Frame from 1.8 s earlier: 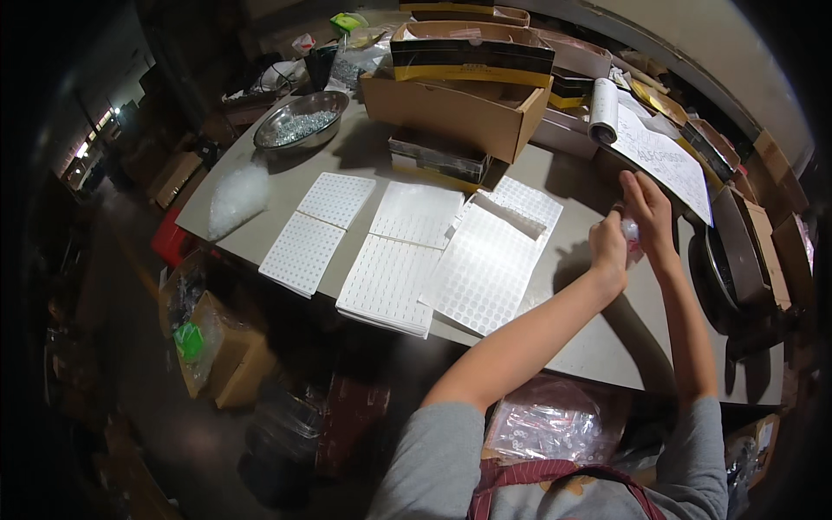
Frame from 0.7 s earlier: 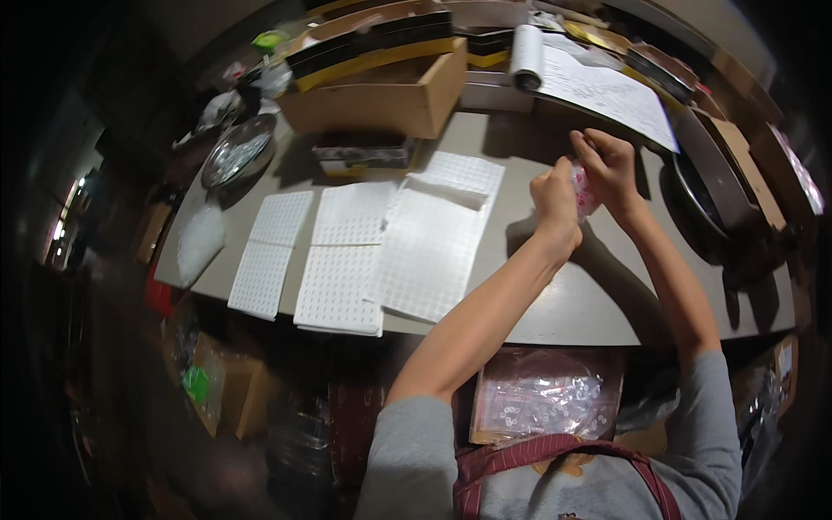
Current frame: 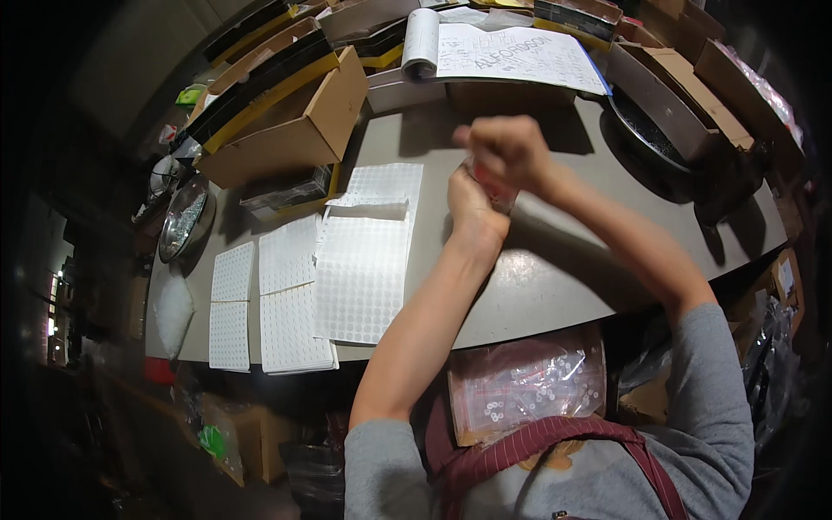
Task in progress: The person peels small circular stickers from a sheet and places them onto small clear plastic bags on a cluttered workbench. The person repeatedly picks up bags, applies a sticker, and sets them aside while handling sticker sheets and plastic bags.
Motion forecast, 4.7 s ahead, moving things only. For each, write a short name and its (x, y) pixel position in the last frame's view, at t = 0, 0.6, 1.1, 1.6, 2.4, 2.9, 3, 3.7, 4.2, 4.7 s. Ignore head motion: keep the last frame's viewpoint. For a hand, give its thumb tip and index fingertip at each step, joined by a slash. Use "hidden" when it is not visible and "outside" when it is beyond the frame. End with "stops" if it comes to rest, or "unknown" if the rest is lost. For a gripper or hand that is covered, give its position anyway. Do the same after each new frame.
stack of small clear zip bags with red seals: (491, 183) (498, 180) (455, 188) (506, 172) (545, 197) (553, 180) (548, 174) (540, 171) (514, 173) (523, 139)
clear plastic wrapper with red print: (491, 183) (500, 179) (458, 188) (515, 164) (559, 185) (563, 164) (563, 160) (558, 166) (531, 169) (532, 136)
left hand: (477, 151)/(487, 157) (477, 144)/(489, 147) (471, 157)/(479, 159) (474, 135)/(495, 139) (547, 156)/(547, 188) (546, 164)/(546, 180) (540, 165)/(540, 182) (570, 192)/(559, 199) (569, 197)/(561, 203) (511, 143)/(499, 148)
right hand: (468, 144)/(484, 150) (469, 149)/(494, 157) (448, 189)/(463, 199) (535, 154)/(541, 158) (548, 186)/(551, 191) (553, 160)/(566, 174) (565, 142)/(577, 149) (562, 190)/(565, 175) (543, 194)/(544, 182) (544, 142)/(529, 138)

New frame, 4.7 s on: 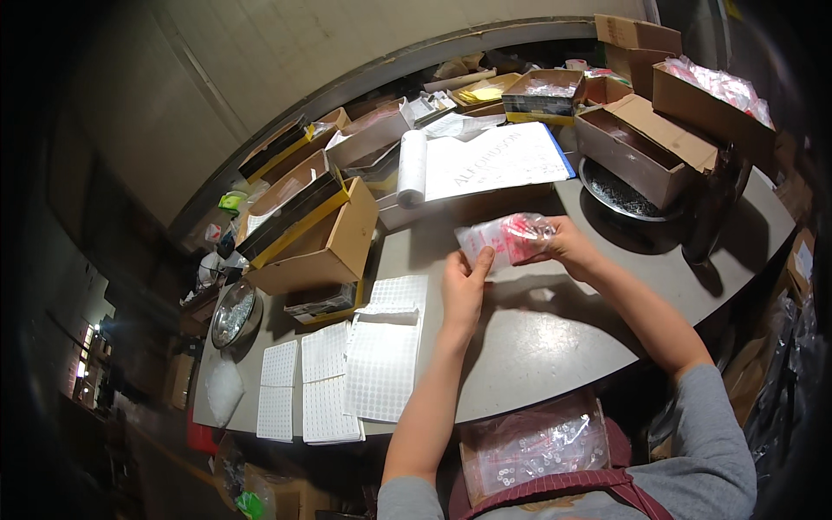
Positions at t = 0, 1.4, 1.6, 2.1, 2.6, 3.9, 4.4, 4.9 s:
stack of small clear zip bags with red seals: (503, 240) (534, 216) (543, 207) (527, 230) (508, 269) (490, 284) (481, 310) (498, 285)
clear plastic wrapper with red print: (503, 240) (462, 233) (424, 218) (412, 234) (400, 251) stops
left hand: (491, 248)/(485, 252) (435, 252)/(443, 253) (406, 244)/(415, 247) (507, 258)/(489, 235) (483, 235)/(510, 240) (452, 243)/(470, 273) (454, 251)/(468, 284) (474, 247)/(487, 274)
right hand: (521, 239)/(511, 236) (549, 209)/(544, 207) (550, 206)/(546, 207) (534, 222)/(531, 222) (506, 282)/(505, 261) (497, 296)/(498, 270) (484, 305)/(492, 296) (494, 288)/(502, 279)

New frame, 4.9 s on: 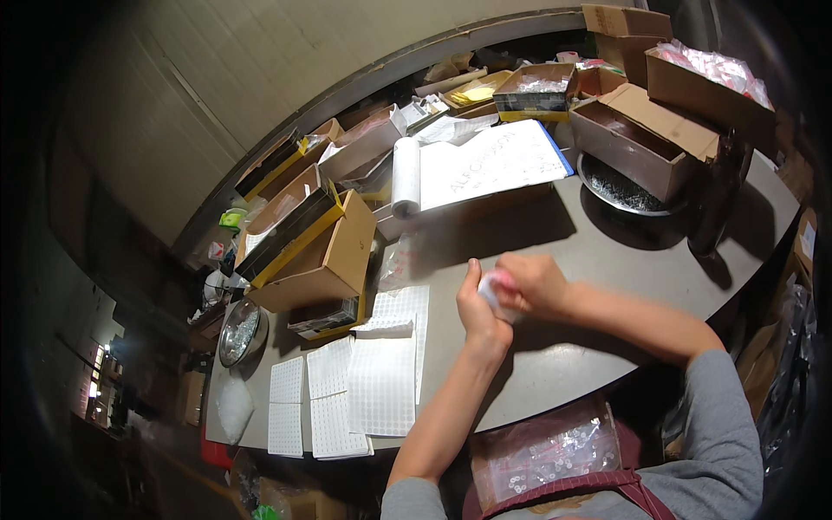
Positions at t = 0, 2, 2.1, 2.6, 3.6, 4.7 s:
stack of small clear zip bags with red seals: (498, 292) (515, 275) (514, 275) (540, 257) (469, 318) (478, 315)
long, mostly used sticker sheet: (382, 380) (382, 380) (382, 380) (382, 380) (382, 380) (467, 416)
small clear zip bag: hidden hidden hidden (477, 274) hidden (539, 284)
left hand: (471, 255)/(485, 283) (512, 271)/(503, 258) (512, 272)/(502, 259) (489, 289)/(484, 276) (395, 311)/(396, 297) (425, 397)/(415, 374)
right hand: (494, 296)/(501, 286) (516, 258)/(517, 255) (518, 261)/(517, 256) (547, 238)/(526, 228) (477, 302)/(474, 284) (475, 390)/(467, 367)

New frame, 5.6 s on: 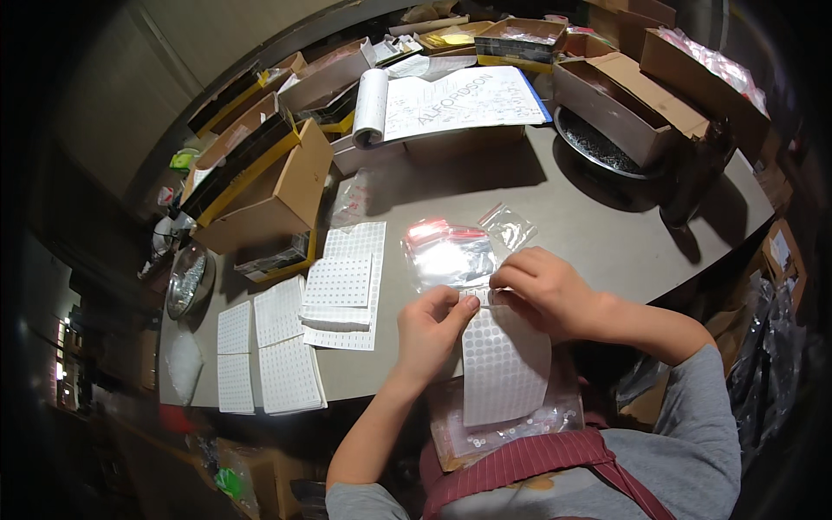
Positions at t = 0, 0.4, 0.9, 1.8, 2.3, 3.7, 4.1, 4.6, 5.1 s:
long, mostly used sticker sheet: (504, 360) (506, 354) (518, 357) (546, 384) (540, 386) (377, 374) (418, 380) (505, 394) (515, 401)
short white sticker sheet: (338, 292) (338, 292) (338, 292) (338, 292) (338, 292) (335, 307) (392, 326) (509, 327) (523, 339)
small clear zip bag: (508, 227) (508, 227) (515, 213) (542, 200) stops
left hand: (474, 300)/(465, 312) (478, 295)/(475, 304) (499, 306)/(492, 298) (538, 320)/(531, 301) (536, 321)/(528, 308) (321, 336)/(317, 332) (371, 353)/(366, 340) (465, 357)/(461, 345) (498, 370)/(495, 364)
right hand: (520, 301)/(503, 285) (522, 289)/(510, 281) (527, 217)/(534, 206) (536, 247)/(548, 224) (527, 255)/(536, 241) (347, 290)/(348, 277) (437, 311)/(433, 298) (544, 327)/(539, 309) (542, 339)/(531, 319)

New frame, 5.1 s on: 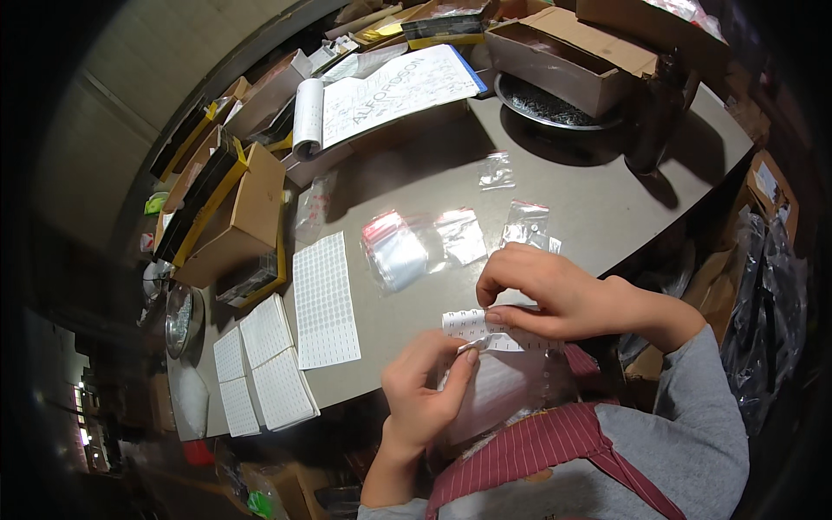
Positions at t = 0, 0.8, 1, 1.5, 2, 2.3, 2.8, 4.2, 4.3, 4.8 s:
long, mostly used sticker sheet: (494, 383) (496, 372) (494, 371) (445, 423) (493, 405) (507, 399) (501, 395) stops
short white sticker sheet: (478, 322) (494, 317) (490, 315) (426, 392) (456, 373) (468, 366) (496, 351) (496, 355) (465, 357) (490, 351)
small clear zip bag: (495, 172) (493, 174) (496, 167) (494, 349) hidden hidden hidden hidden hidden hidden
left hand: (468, 354)/(464, 350) (470, 344)/(467, 338) (465, 346)/(461, 340) (394, 420)/(384, 405) (458, 400)/(453, 389) (469, 390)/(464, 382) (472, 376)/(464, 370) (470, 380)/(465, 373) (473, 380)/(468, 374) (466, 373)/(461, 366)
right hand: (508, 316)/(493, 298) (493, 171)/(495, 167) (494, 169)/(496, 150) (511, 347)/(505, 328) (506, 364)/(475, 346) (511, 361)/(486, 343) (528, 222)/(531, 214) (496, 320)/(481, 299) (495, 353)/(475, 333) (539, 231)/(537, 223)

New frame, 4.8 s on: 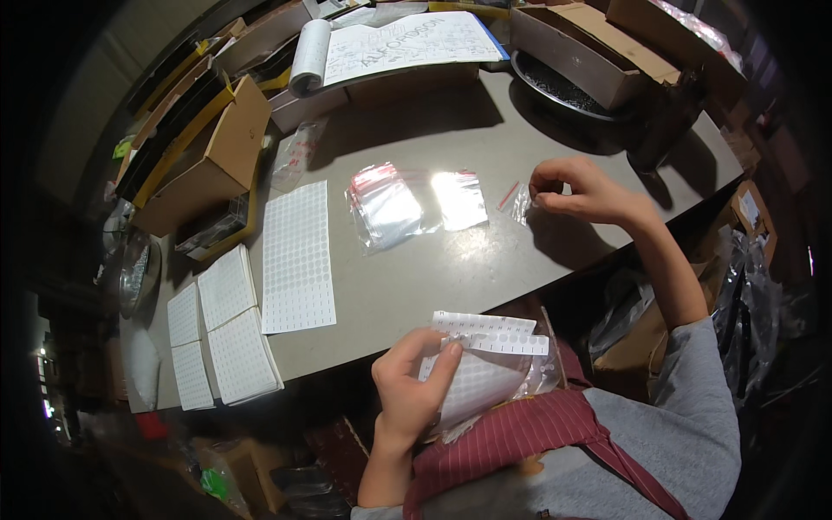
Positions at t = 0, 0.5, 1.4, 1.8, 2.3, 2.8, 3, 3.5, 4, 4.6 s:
long, mostly used sticker sheet: (484, 376) (482, 373) (495, 360) (480, 358) (432, 383) (460, 371) (481, 369) (473, 355) stops
short white sticker sheet: (482, 325) (483, 319) (454, 306) (468, 306) (402, 341) (432, 323) (444, 322) (473, 297) (470, 296) (459, 298)
small clear zip bag: (520, 203) (517, 202) (526, 205) (519, 202) (509, 298) hidden hidden hidden hidden hidden
left hand: (454, 348)/(448, 340) (452, 345)/(448, 338) (458, 329)/(454, 329) (433, 331)/(434, 333) (362, 374)/(358, 371) (431, 353)/(426, 347) (456, 348)/(449, 344) (444, 317)/(440, 316) (443, 316)/(439, 315) (429, 321)/(430, 321)
right hand: (543, 206)/(539, 198) (541, 217)/(539, 205) (508, 318)/(491, 305) (542, 202)/(541, 189) (534, 280)/(536, 257) (484, 312)/(460, 291) (482, 315)/(451, 298) (471, 194)/(473, 188) (467, 179)/(484, 156) (489, 184)/(488, 179)

